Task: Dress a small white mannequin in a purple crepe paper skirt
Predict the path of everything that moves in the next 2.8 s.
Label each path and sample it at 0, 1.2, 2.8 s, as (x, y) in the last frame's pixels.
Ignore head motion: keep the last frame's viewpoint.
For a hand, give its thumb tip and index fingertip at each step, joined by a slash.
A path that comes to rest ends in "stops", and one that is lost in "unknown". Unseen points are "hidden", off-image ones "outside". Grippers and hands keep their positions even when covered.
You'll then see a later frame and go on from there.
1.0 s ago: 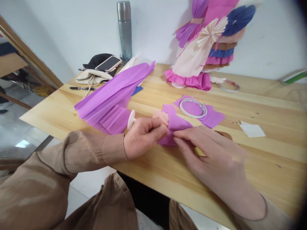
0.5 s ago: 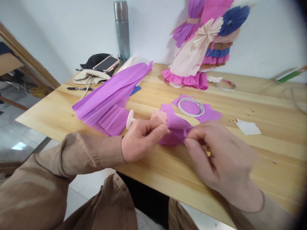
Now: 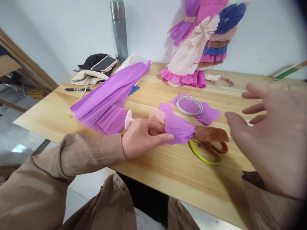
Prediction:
small white mannequin in crepe paper dress: (177, 127) (177, 126) (168, 121)
left hand: (173, 136)/(162, 141) (167, 130)/(155, 140) (136, 85)/(147, 113)

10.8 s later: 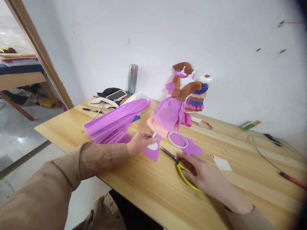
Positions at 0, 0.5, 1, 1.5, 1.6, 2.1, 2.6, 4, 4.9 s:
small white mannequin in crepe paper dress: (171, 112) (176, 120) (166, 101) (171, 111) (174, 114) (171, 134) (161, 153) (167, 159) (167, 159)
scissors with red and yellow handles: (182, 166) (184, 164) (182, 162) (198, 178) stops
white tape roll: (178, 139) (178, 139) (178, 139) (178, 139) (178, 139) (178, 139) (178, 139) (182, 130) (178, 132)
left hand: (163, 141)/(158, 144) (164, 146)/(156, 149) (156, 135)/(154, 137) (160, 139)/(152, 141) (160, 140)/(153, 141) (143, 144)/(138, 145) (133, 143)/(128, 143) (177, 131)/(174, 136) (171, 133)/(168, 137)
right hand: (186, 168)/(178, 157) (187, 166)/(180, 153) (185, 160)/(177, 153) (188, 160)/(187, 165) (185, 156)/(184, 159) (204, 146)/(209, 151) (206, 147)/(205, 146) (186, 134)/(187, 142) (182, 135)/(186, 144)

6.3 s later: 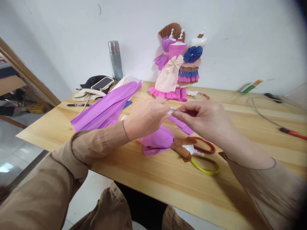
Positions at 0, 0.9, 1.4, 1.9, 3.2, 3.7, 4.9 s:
small white mannequin in crepe paper dress: (158, 141) (158, 141) (159, 138) (153, 124) (149, 124) stops
scissors with red and yellow handles: (199, 155) (199, 155) (199, 155) (199, 155) hidden (203, 137) (209, 138)
white tape roll: (171, 111) (181, 108) (172, 77) (179, 90) (178, 97) (180, 101) (185, 110)
left hand: (162, 112)/(161, 118) (167, 110)/(167, 116) (154, 85)/(154, 91) (163, 97)/(162, 101) (171, 105)/(169, 107) (174, 112)/(171, 115) (176, 124)/(173, 127)
right hand: (172, 112)/(176, 119) (197, 90)/(183, 97) (199, 151)/(206, 155) (180, 126)/(182, 130) unknown

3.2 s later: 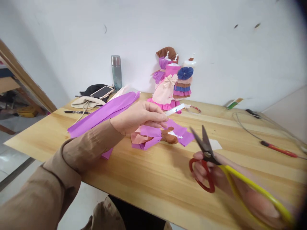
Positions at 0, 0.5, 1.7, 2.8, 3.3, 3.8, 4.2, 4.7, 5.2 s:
scissors with red and yellow handles: hidden (200, 154) (201, 155) (200, 157) (203, 161) (194, 172) stops
white tape roll: (175, 111) (177, 115) (183, 123) (181, 123) (162, 101) (179, 121) (182, 129) (179, 125) (189, 128)
small strip of white tape: hidden hidden hidden hidden hidden hidden hidden (177, 135) (172, 119)
left hand: (170, 119)/(168, 122) (173, 126)/(170, 129) (174, 137)/(172, 140) (176, 137)/(173, 141) (155, 116)/(155, 120) (170, 134)/(164, 140) (171, 143)/(171, 149) (171, 139)/(167, 145) (167, 122)/(163, 129)

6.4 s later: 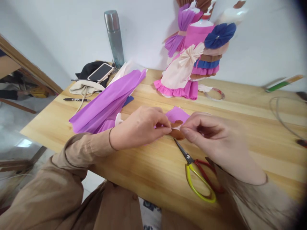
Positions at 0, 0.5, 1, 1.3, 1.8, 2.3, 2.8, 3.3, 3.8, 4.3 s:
small strip of white tape: (176, 128) (176, 131) (170, 128) (169, 128) (164, 132) (164, 131) (165, 134) (165, 133) stops
left hand: (170, 130)/(168, 134) (155, 145)/(149, 145) (156, 143)/(154, 146) (151, 140)/(145, 146) (148, 136)/(145, 141) (149, 138)/(148, 144) (152, 143)/(148, 150) (151, 142)/(147, 150) (147, 136)/(147, 141) (147, 133)/(146, 137)
right hand: (179, 127)/(185, 137) (180, 126)/(178, 131) (175, 124)/(173, 127) (173, 125)/(171, 126) (170, 128)/(167, 131) (168, 127)/(171, 133) (169, 130)/(165, 133) (168, 142)/(171, 147) (166, 137)/(165, 141) (168, 129)/(167, 133)

